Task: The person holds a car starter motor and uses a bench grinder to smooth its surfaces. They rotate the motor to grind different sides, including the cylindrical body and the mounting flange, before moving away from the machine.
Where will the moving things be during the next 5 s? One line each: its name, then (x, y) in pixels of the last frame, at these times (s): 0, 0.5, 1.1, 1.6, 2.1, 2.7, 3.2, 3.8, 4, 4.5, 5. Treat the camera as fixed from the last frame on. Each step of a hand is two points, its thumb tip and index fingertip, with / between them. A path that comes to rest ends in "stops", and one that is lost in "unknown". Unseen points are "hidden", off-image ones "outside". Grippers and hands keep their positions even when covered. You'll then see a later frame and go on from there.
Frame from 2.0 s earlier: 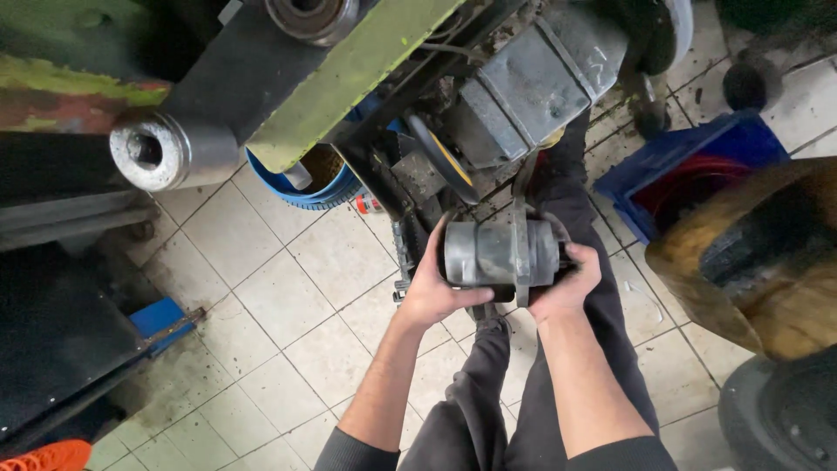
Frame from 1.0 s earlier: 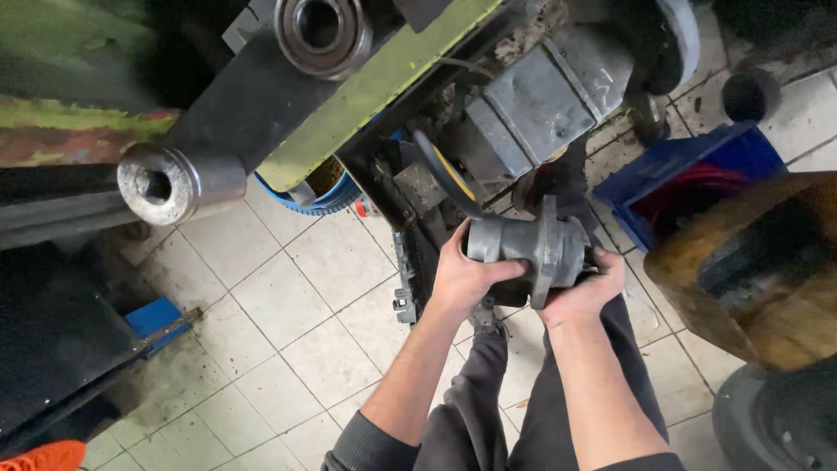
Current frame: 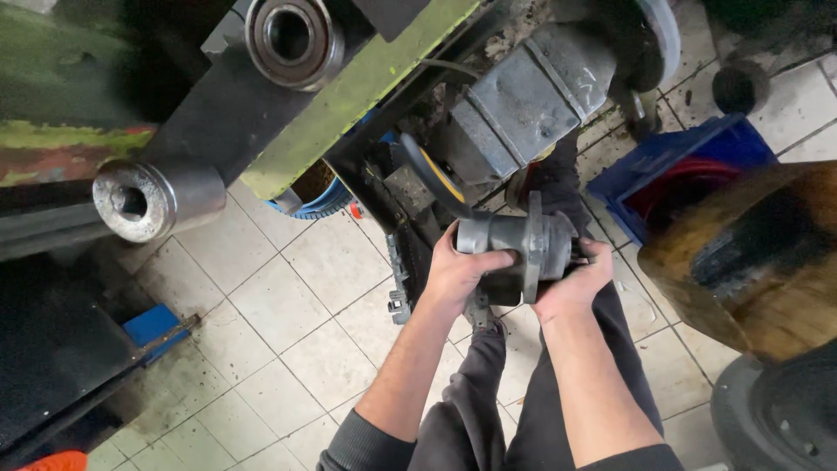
gray metal starter motor housing: (515, 247) (474, 275) (487, 262) (487, 260) (482, 255) (477, 270) (473, 271) (466, 270) (472, 267) (461, 269) (457, 277)
left hand: (509, 260)/(491, 222) (460, 310)/(425, 262) (507, 291)/(450, 255) (512, 279)/(450, 249) (504, 269)/(450, 247) (500, 293)/(445, 266) (495, 290)/(438, 265) (487, 288)/(434, 262) (493, 290)/(436, 262) (478, 282)/(427, 262) (472, 284)/(425, 267)
right hand: (588, 237)/(554, 213) (525, 233)/(496, 236) (527, 222)/(496, 228) (523, 217)/(489, 227) (520, 223)/(484, 232) (509, 225)/(484, 237) (506, 222)/(476, 238) (505, 227)/(472, 238) (506, 229)/(475, 239) (497, 229)/(466, 239) (490, 232)/(463, 239)

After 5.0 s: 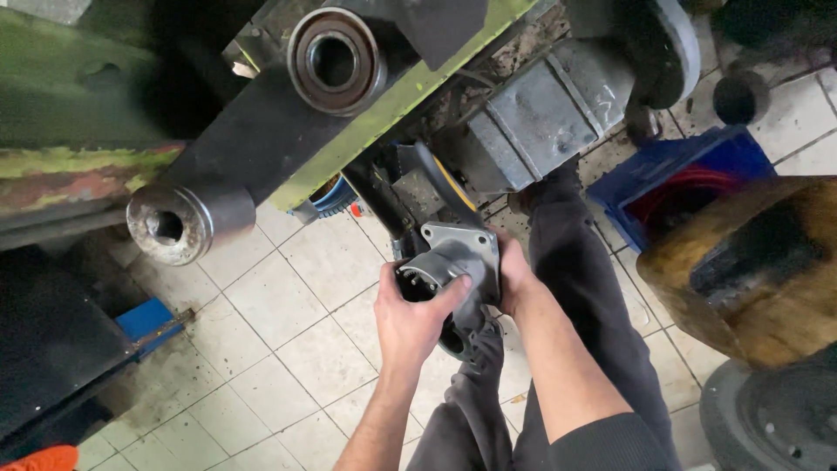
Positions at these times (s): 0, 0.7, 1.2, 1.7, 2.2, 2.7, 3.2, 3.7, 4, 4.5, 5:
gray metal starter motor housing: (451, 273) (448, 277) (458, 280) (485, 272) (491, 255) (493, 261) (486, 256) (493, 256) (499, 248) (481, 267) (454, 262)
left hand: (465, 283)/(419, 263) (454, 284)/(409, 264) (452, 280)/(420, 272) (502, 302)/(419, 261) (510, 255)/(445, 245) (511, 267)/(447, 249) (501, 265)/(437, 246) (510, 262)/(445, 244) (517, 257)/(453, 237) (495, 277)/(433, 259) (470, 270)/(411, 258)
right hand: (486, 229)/(459, 235) (483, 225)/(458, 236) (495, 229)/(476, 233) (484, 210)/(461, 231) (502, 222)/(486, 217) (493, 222)/(476, 219) (491, 233)/(486, 208) (494, 227)/(481, 218) (498, 226)/(489, 220) (487, 240)/(478, 222) (466, 247)/(459, 225)

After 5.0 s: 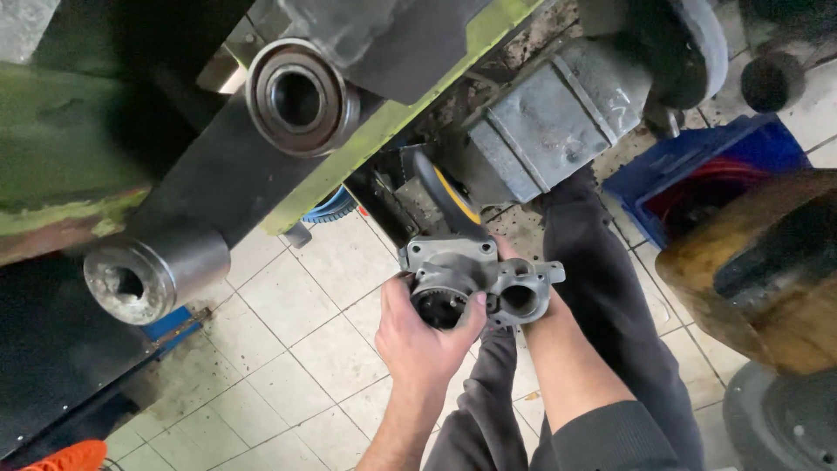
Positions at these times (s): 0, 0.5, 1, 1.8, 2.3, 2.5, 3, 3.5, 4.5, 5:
gray metal starter motor housing: (464, 281) (466, 288) (457, 282) (455, 283) (461, 306) (459, 302) (458, 272) (459, 275) (453, 270) (469, 278)
left hand: (479, 297)/(417, 283) (473, 307)/(422, 291) (444, 306)/(421, 305) (463, 311)/(423, 310) (457, 346)/(412, 298) (450, 348)/(411, 296) (401, 263)/(414, 247) (405, 254)/(425, 243) (408, 264)/(414, 252) (425, 281)/(419, 247)
right hand: (478, 261)/(471, 238) (492, 232)/(468, 238) (477, 236)/(460, 243) (479, 227)/(468, 231) (499, 238)/(478, 242) (496, 242)/(477, 246) (513, 221)/(498, 210) (515, 219)/(505, 216) (511, 216)/(502, 213) (568, 225)/(502, 224)

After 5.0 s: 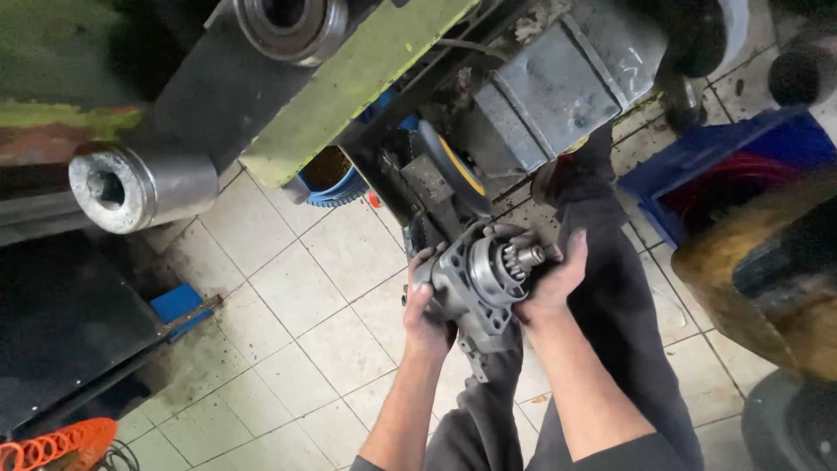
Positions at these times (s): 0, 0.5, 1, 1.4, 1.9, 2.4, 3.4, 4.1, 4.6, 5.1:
gray metal starter motor housing: (477, 285) (479, 279) (481, 277) (481, 273) (472, 277) (464, 276) (448, 265) (461, 263) (471, 263) (468, 262)
left hand: (432, 288)/(427, 253) (438, 273)/(437, 243) (443, 269)/(444, 245) (439, 257)/(450, 241) (423, 244)/(448, 235) (420, 265)/(433, 249) (421, 246)/(446, 239) (408, 260)/(442, 247) (420, 252)/(462, 251) (420, 252)/(464, 259)
right hand: (579, 231)/(510, 230) (572, 224)/(525, 227) (535, 222)/(512, 219) (511, 216)/(506, 213) (510, 215)/(506, 211) (517, 209)/(506, 209) (511, 214)/(497, 212) (518, 216)/(513, 224) (516, 226)/(512, 222) (511, 220)/(510, 218)

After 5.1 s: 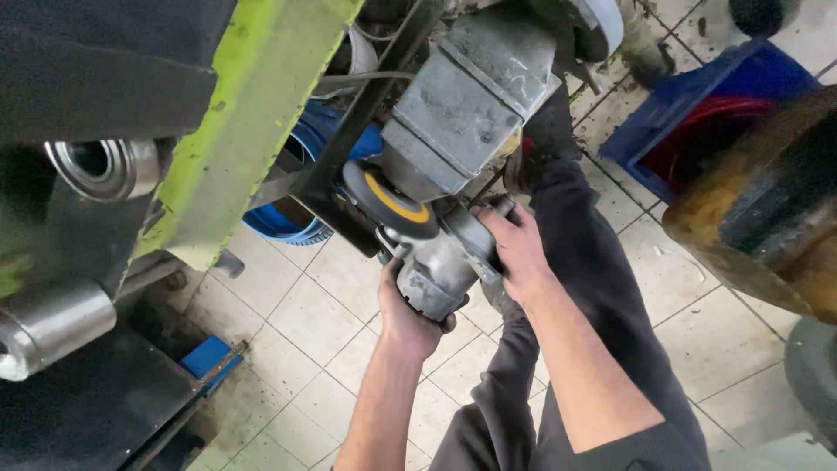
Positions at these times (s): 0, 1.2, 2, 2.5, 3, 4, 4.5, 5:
gray metal starter motor housing: (445, 259) (482, 258) (477, 256) (472, 256) (475, 258) (464, 255) (465, 256) (478, 265)
left hand: (397, 257)/(442, 257) (467, 272)/(444, 262) (499, 291)/(441, 287) (494, 290)/(416, 244) (494, 287)/(420, 243) (484, 278)/(417, 252) (482, 277)/(415, 259) (497, 293)/(416, 256)
right hand: (478, 211)/(478, 209) (525, 209)/(502, 213) (517, 208)/(492, 219) (514, 215)/(489, 224) (512, 214)/(485, 225) (505, 217)/(474, 233) (504, 221)/(475, 240) (514, 220)/(486, 230)

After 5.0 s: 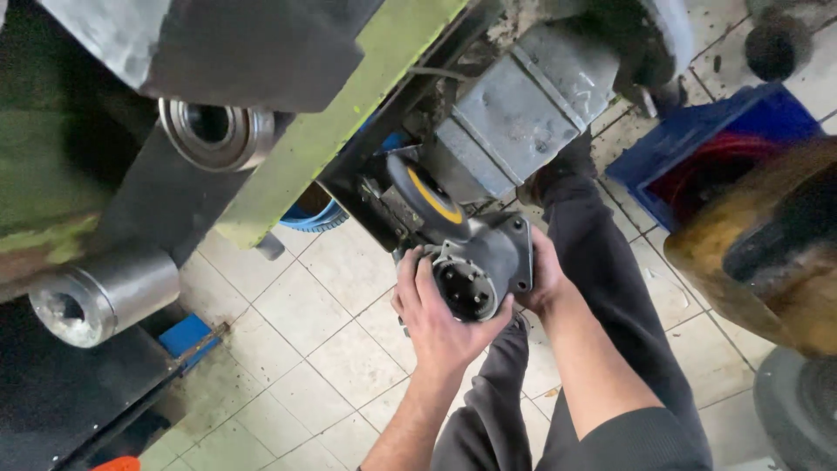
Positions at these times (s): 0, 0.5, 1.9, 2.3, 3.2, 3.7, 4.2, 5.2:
gray metal starter motor housing: (481, 264) (477, 266) (501, 261) (501, 255) (500, 245) (502, 240) (496, 247) (517, 257)
left hand: (503, 294)/(425, 252) (483, 302)/(429, 258) (482, 281)/(461, 235) (481, 257)/(470, 234) (506, 255)/(487, 251) (509, 251)/(495, 244) (508, 273)/(460, 251) (490, 286)/(454, 221)
right hand: (517, 221)/(487, 229) (533, 251)/(505, 237) (569, 241)/(548, 228) (564, 230)/(538, 221) (555, 215)/(531, 215) (553, 209)/(530, 211) (549, 213)/(524, 213) (604, 251)/(560, 228)

